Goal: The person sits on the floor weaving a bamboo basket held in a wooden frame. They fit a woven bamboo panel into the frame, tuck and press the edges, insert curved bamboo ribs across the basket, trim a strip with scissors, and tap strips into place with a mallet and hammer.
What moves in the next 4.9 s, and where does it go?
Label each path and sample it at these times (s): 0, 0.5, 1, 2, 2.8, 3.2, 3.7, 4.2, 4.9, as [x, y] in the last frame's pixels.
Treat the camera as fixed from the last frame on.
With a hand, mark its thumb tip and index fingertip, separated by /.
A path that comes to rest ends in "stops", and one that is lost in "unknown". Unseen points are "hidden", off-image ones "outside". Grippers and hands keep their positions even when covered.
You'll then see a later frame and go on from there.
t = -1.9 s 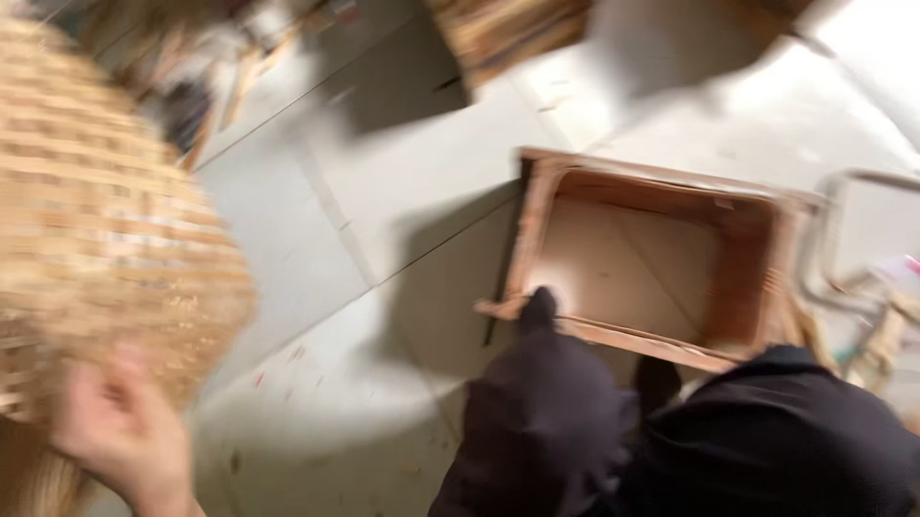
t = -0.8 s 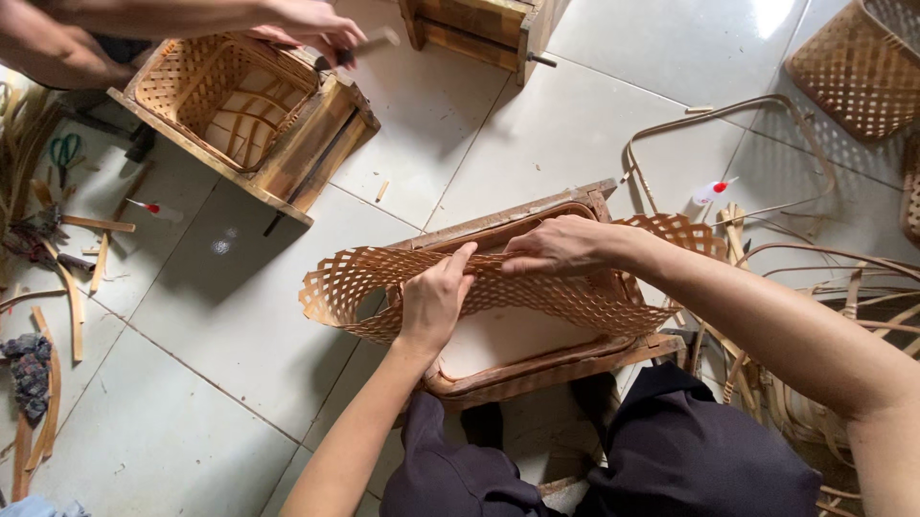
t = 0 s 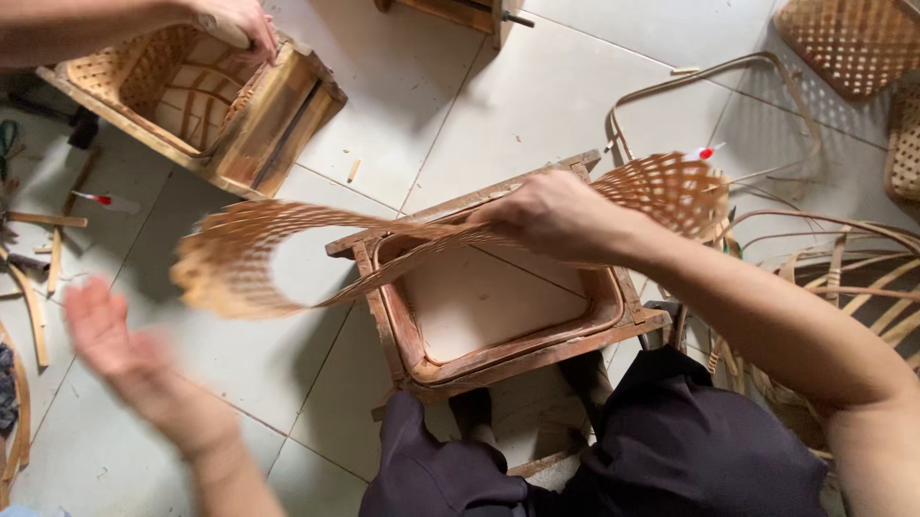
woven bamboo panel: [453, 230] [463, 299] [501, 297] [469, 282] [509, 288] [513, 330] [504, 334] [502, 340] [541, 333]
left hand: [131, 332]/[64, 284] [285, 363]/[301, 303] [408, 341]/[382, 306] [470, 291]/[474, 276] [493, 294]/[491, 280] [494, 305]/[493, 286] [388, 268]/[378, 226] [388, 272]/[379, 235] [551, 391]/[525, 325]
right hand: [496, 230]/[481, 226] [515, 278]/[494, 265] [530, 281]/[511, 270] [489, 293]/[489, 276] [602, 282]/[594, 259] [595, 276]/[587, 246] [494, 251]/[477, 228] [488, 257]/[481, 243] [532, 261]/[521, 251]

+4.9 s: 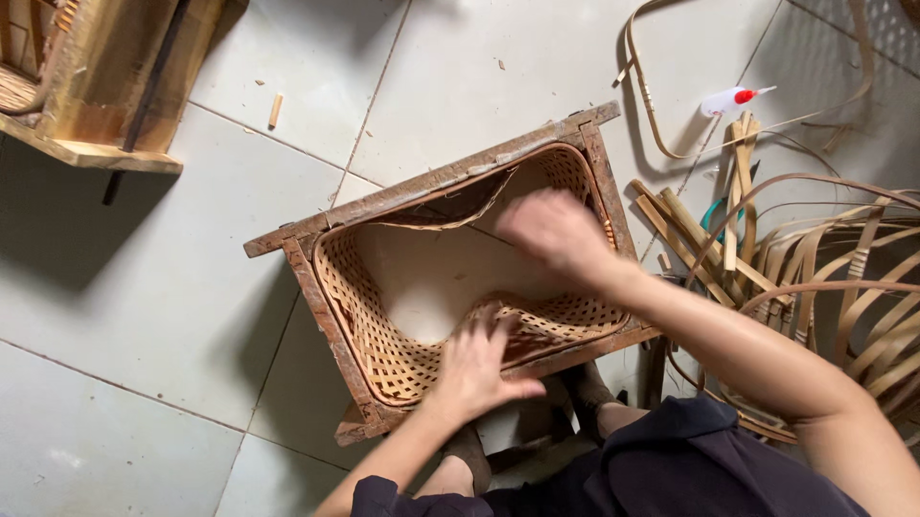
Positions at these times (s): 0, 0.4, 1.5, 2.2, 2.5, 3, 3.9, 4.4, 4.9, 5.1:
woven bamboo panel: [525, 316] [453, 355] [476, 345] [477, 345] [478, 341] [478, 336] [497, 344] [505, 354] stops
pale rectangular bamboo hoop: [647, 101] [647, 101] [647, 101] [647, 101] [647, 101] [647, 101] [647, 101] outside [484, 99] [572, 350]
left hand: [534, 381]/[506, 306] [535, 389]/[526, 344] [484, 207]/[452, 144] [473, 186]/[454, 145] [449, 152]/[448, 144] [444, 160]/[449, 151] [443, 171]/[443, 154] [464, 217]/[452, 178] [388, 283]/[430, 214] [538, 368]/[567, 330]
right hand: [516, 235]/[503, 222] [498, 326]/[484, 325] [456, 250]/[445, 236] [437, 213]/[434, 204] [430, 205]/[424, 191] [613, 249]/[593, 216] [451, 233]/[438, 213] [651, 129]/[656, 128] [541, 250]/[534, 225] [818, 35]/outside

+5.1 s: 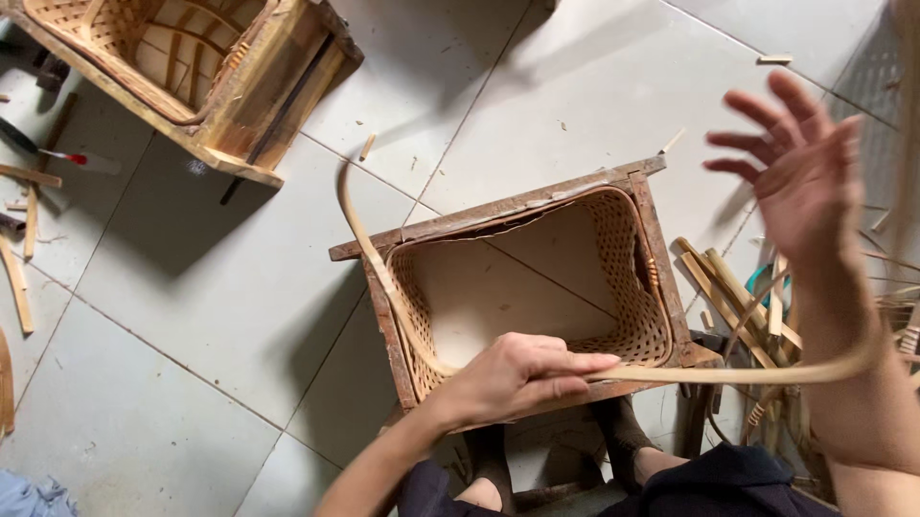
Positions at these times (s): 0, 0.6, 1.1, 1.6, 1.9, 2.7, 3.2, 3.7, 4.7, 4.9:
pale rectangular bamboo hoop: [618, 372] [573, 363] [557, 348] [533, 247] [553, 215] [513, 237] [500, 248] [501, 246] [497, 358] [499, 342]
left hand: [581, 391]/[612, 357] [559, 370]/[572, 357] [524, 358]/[533, 347] [644, 312]/[647, 271] [605, 308]/[609, 265] [477, 255]/[483, 246] [486, 259]/[489, 262] [483, 261]/[488, 263] [449, 370]/[443, 353] [448, 377]/[442, 354]
right hand: [857, 119]/[770, 83] [567, 232]/[567, 223] [593, 207]/[611, 202] [623, 267]/[610, 238] [630, 227]/[606, 202] [629, 279]/[627, 254] [618, 305]/[592, 260] [617, 295]/[592, 259] [523, 357]/[518, 348] [514, 325]/[502, 323]

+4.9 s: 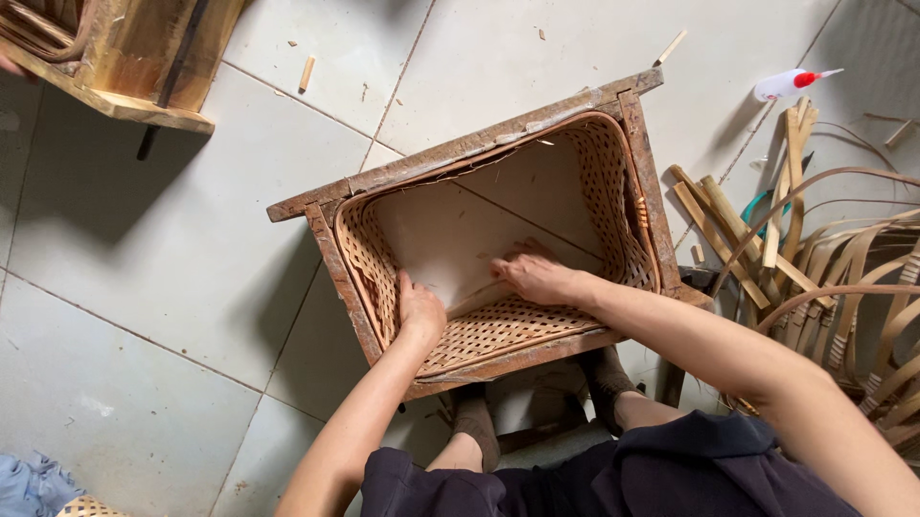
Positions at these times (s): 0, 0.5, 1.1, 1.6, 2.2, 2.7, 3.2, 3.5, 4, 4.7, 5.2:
woven bamboo panel: [503, 325] [503, 325] [503, 325] [498, 307] [509, 308] [530, 304] [490, 319] [509, 340] stops
pale rectangular bamboo hoop: [474, 294] [494, 307] [504, 320] stops
reddish-brown bamboo hoop: [848, 289] [848, 289] [848, 289] [848, 289] [848, 289] [848, 289] [848, 289] [848, 289] [848, 289] outside outside
left hand: [429, 326]/[422, 303] [454, 321]/[478, 313] [468, 228]/[472, 219] [447, 170]/[440, 167] [507, 357]/[502, 347] [501, 351]/[499, 344] [418, 406]/[412, 365] [406, 407]/[407, 370] [382, 381]/[382, 352] [438, 344]/[449, 321] [424, 370]/[454, 335]
right hand: [493, 271]/[481, 269] [509, 306]/[503, 301] [510, 257]/[489, 252] [485, 154]/[490, 151] [529, 353]/[520, 343] [534, 356]/[519, 340] [528, 356]/[532, 344] [524, 356]/[528, 342] [503, 351]/[508, 342] outside [899, 388]/[873, 374]

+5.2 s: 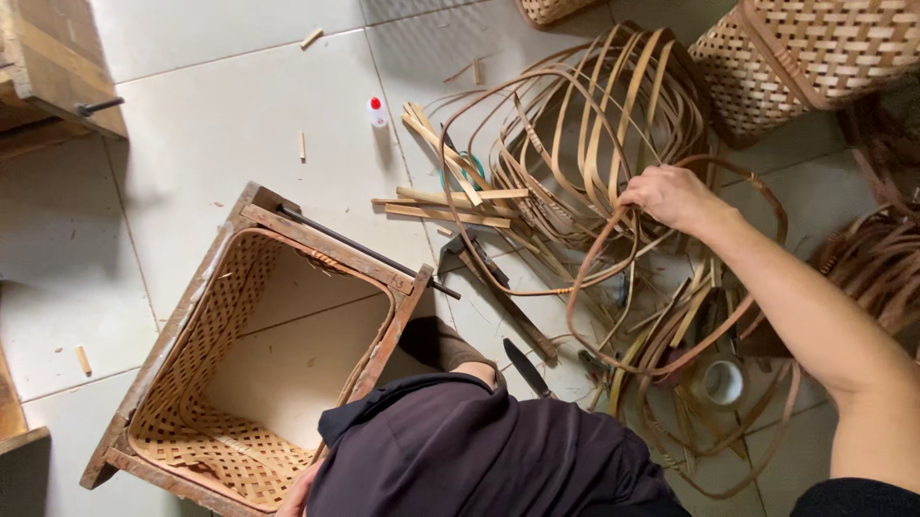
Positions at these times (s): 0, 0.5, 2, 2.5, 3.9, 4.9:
thin tan bamboo hoop: hidden hidden [644, 137] [635, 71] [328, 325] [194, 244]
reddish-brown bamboo hoop: [676, 165] [589, 211] [625, 273] [625, 273] hidden hidden
left hand: [338, 484]/[342, 435] [403, 425]/[430, 450] [372, 438]/[382, 397] [328, 471]/[339, 445] [282, 420]/[278, 401] [340, 455]/[329, 449]
right hand: [635, 194]/[617, 199] [618, 200]/[610, 193] [653, 177]/[663, 153] [686, 125]/[687, 111] [388, 357]/[361, 351] [382, 379]/[344, 405]

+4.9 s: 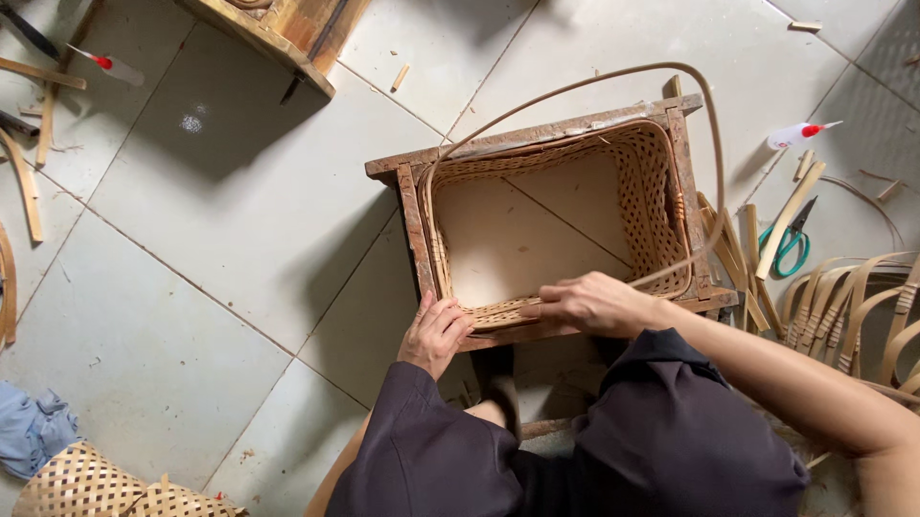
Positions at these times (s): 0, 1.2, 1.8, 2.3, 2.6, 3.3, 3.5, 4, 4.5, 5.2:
thin tan bamboo hoop: [575, 86] [568, 125] [565, 117] [568, 116] [564, 116] [545, 100] [544, 104] [548, 114] [544, 111] [552, 106]
left hand: [469, 328]/[469, 316] [481, 345]/[468, 331] [491, 353]/[469, 330] [489, 356]/[466, 334] [483, 360]/[464, 333] [485, 369]/[465, 341] [484, 368]/[464, 340] [477, 370]/[457, 342] [475, 363]/[453, 336] [474, 361]/[453, 332]
right hand: [565, 319]/[519, 304] [431, 230]/[440, 229] [503, 342]/[492, 331] [525, 310]/[512, 293] [690, 156]/[699, 168] [680, 156]/[681, 167] [682, 165]/[681, 174] [669, 262]/[670, 244] [682, 203]/[690, 205] [665, 308]/[648, 272]

